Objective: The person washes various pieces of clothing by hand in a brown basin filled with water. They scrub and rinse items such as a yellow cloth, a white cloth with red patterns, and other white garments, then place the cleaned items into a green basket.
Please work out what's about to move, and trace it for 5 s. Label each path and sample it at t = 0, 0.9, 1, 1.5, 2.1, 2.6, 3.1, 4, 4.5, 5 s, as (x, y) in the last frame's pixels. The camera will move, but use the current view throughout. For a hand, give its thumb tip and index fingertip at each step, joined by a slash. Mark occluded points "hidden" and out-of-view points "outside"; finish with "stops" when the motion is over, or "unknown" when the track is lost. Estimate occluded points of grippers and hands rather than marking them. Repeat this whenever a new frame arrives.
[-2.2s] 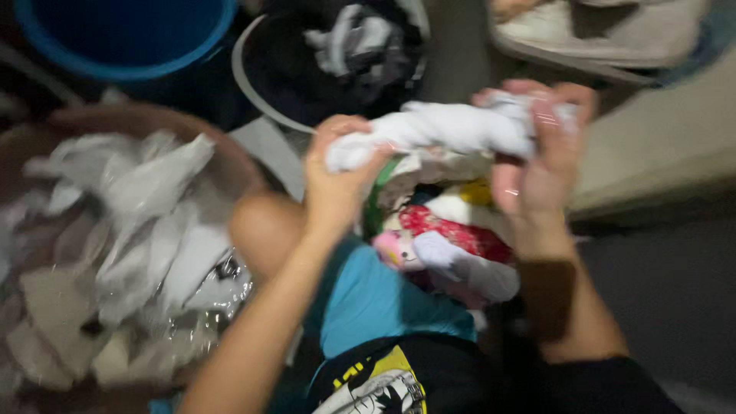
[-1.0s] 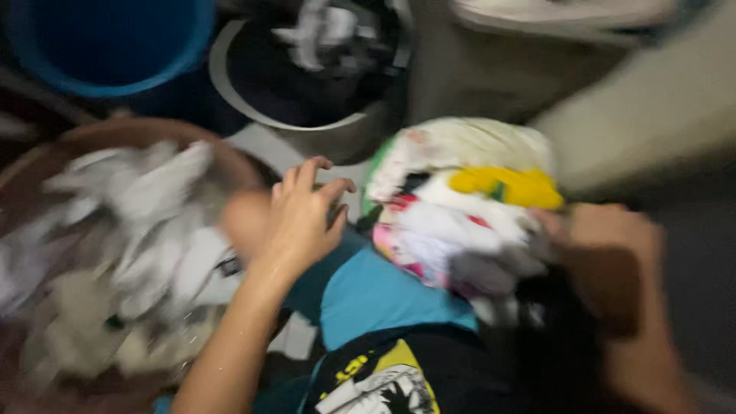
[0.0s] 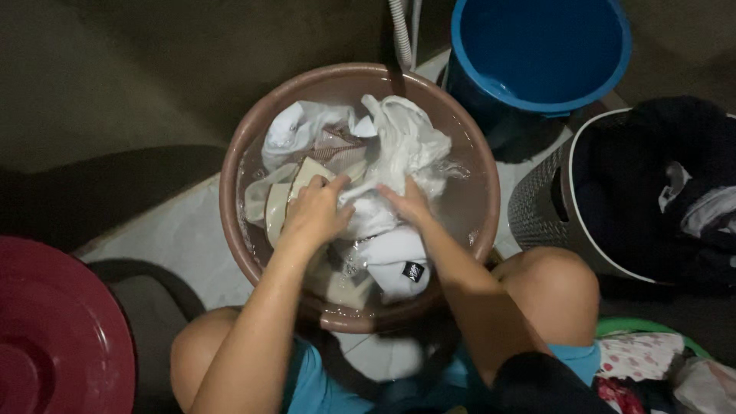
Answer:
off-white garment: (400, 155) (384, 144) (379, 165) (379, 186) (372, 182) (330, 155) (363, 192) (366, 153) (371, 181) (359, 213)
left hand: (351, 208)/(347, 178) (343, 179)/(321, 159) (333, 190)/(320, 174) (340, 210)/(342, 206) (377, 183)/(369, 167) (205, 75)/(233, 102) (323, 198)/(330, 183) (315, 124)/(308, 107) (363, 90)/(372, 102) (328, 189)/(305, 158)
right hand: (379, 189)/(407, 172) (417, 140)/(423, 108) (414, 163)/(420, 140) (414, 148)/(416, 149) (375, 166)/(368, 169) (439, 102)/(450, 89) (391, 165)/(396, 166) (435, 66)/(437, 74) (364, 172)/(366, 104) (360, 237)/(360, 229)

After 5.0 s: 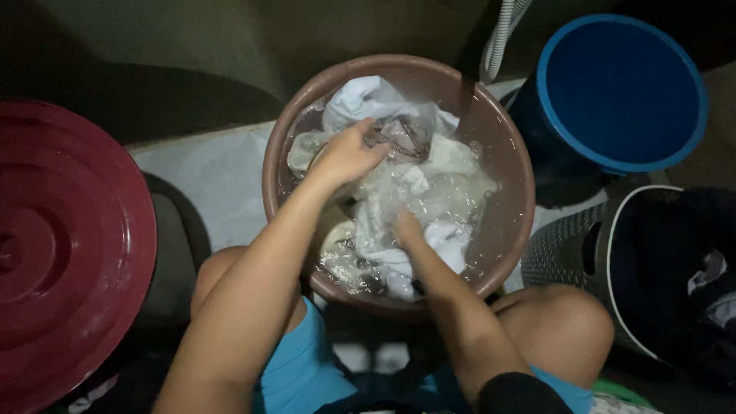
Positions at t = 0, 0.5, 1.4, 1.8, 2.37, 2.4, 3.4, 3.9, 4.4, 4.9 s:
off-white garment: (389, 201) (425, 120) (420, 163) (420, 156) (445, 166) (442, 172) (413, 180) (452, 164) (423, 232) (450, 139)
left hand: (388, 154)/(374, 123) (433, 180)/(412, 100) (406, 169)/(414, 146) (380, 132)/(391, 115) (450, 181)/(445, 141) (452, 187)/(446, 152) (432, 147)/(440, 140) (429, 163)/(429, 114) (469, 313)/(496, 291) (415, 92)/(421, 78)
right hand: (385, 221)/(387, 214) (446, 86)/(460, 75) (457, 153)/(433, 139) (469, 152)/(455, 142) (477, 159)/(445, 144) (473, 158)/(444, 146) (385, 242)/(386, 236) (496, 126)/(493, 127) (400, 191)/(393, 191) (594, 102)/(536, 139)

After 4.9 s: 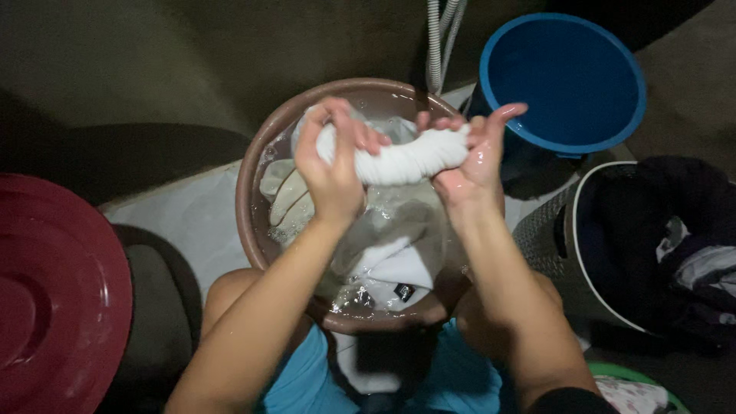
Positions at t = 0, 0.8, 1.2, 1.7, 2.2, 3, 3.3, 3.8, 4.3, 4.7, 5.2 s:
off-white garment: (397, 161) (365, 241) (408, 196) (434, 171) (406, 201) (381, 229) (371, 249) (395, 193) outside outside outside
left hand: (352, 125)/(355, 111) (386, 195)/(392, 191) (390, 171)/(397, 171) (418, 234)/(404, 166) (416, 219)/(391, 200) (406, 172)/(421, 168) (399, 211)/(400, 216) (394, 155)/(396, 149) (695, 362)/(701, 328) outside outside
right hand: (521, 105)/(477, 145) (337, 310)/(338, 302) (421, 161)/(422, 177) (480, 107)/(481, 123) (431, 133)/(414, 147) (322, 320)/(336, 313) (325, 314)/(321, 307) (390, 235)/(400, 246) outside outside outside

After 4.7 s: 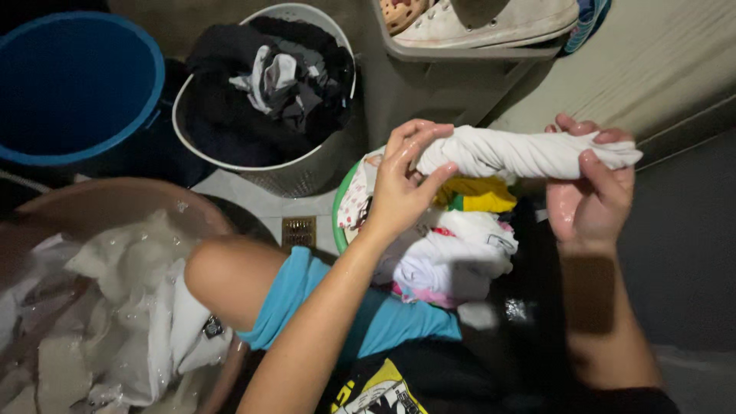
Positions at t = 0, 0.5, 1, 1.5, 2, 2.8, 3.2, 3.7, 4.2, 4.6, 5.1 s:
off-white garment: (517, 153) (445, 187) (415, 173) (415, 173) hidden hidden hidden hidden hidden hidden hidden
bright white shirt: (29, 270) (29, 270) (29, 270) (29, 270) (29, 270) outside outside outside (55, 348) (81, 339) outside
left hand: (451, 168)/(447, 132) (393, 208)/(408, 196) (349, 209)/(350, 180) outside outside (39, 322)/outside (63, 284)/(35, 275) outside (67, 393)/(12, 394) (117, 393)/(84, 386) outside
right hand: (580, 156)/(599, 141) (483, 193)/(484, 185) (445, 163)/(448, 161) (90, 269)/(81, 263) (8, 246)/outside outside outside outside (118, 298)/(86, 279) (147, 299)/(147, 293) outside

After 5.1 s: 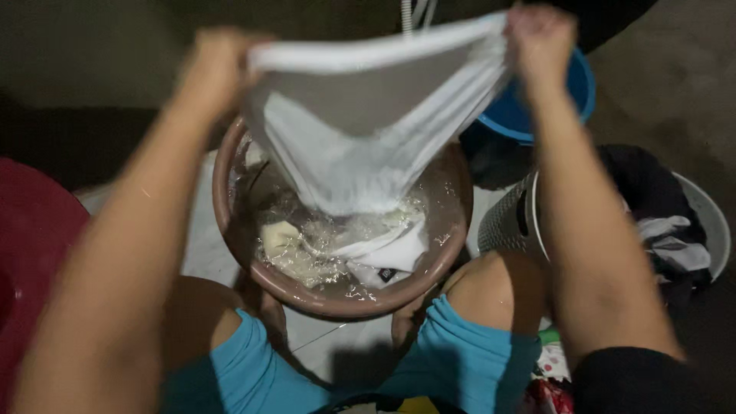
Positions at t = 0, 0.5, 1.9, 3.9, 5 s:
bright white shirt: (368, 115) (399, 76) (323, 139) (361, 194) (376, 182)
left hand: (268, 78)/(264, 52) (280, 25)/(271, 13) (284, 24)/(304, 34) (367, 180)/(377, 154) (367, 168)/(356, 132)
right hand: (506, 24)/(505, 25) (527, 17)/(519, 23) (293, 14)/outside (373, 194)/(362, 198) (399, 195)/(380, 180)

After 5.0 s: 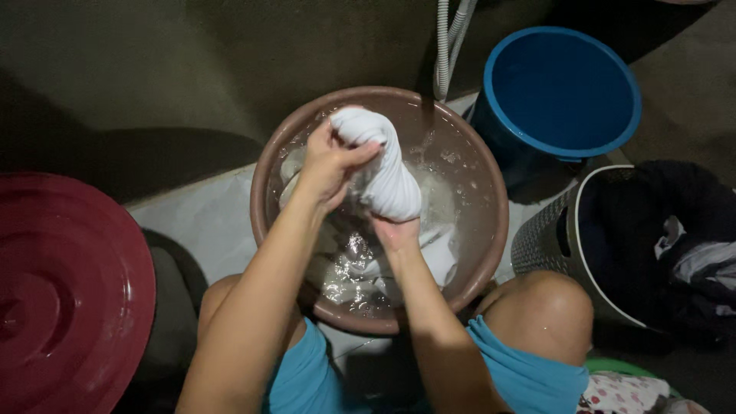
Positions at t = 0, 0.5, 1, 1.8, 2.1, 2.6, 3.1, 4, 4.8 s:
bright white shirt: (383, 161) (358, 168) (397, 198) (390, 177) (393, 155) (379, 211) (414, 206) (404, 268) (379, 148)
left hand: (373, 144)/(365, 111) (310, 94)/(300, 99) (362, 155)/(344, 130) (374, 131)/(373, 118) (346, 82)/(345, 67) (357, 159)/(364, 159) (379, 197)/(397, 195) (435, 354)/(443, 347) (347, 109)/(337, 114)
right hand: (406, 183)/(389, 168) (414, 177)/(392, 167) (452, 189)/(433, 186) (462, 159)/(429, 160) (429, 176)/(428, 173) (410, 208)/(407, 208) (437, 153)/(437, 160) (370, 231)/(366, 238) (445, 118)/(462, 129)

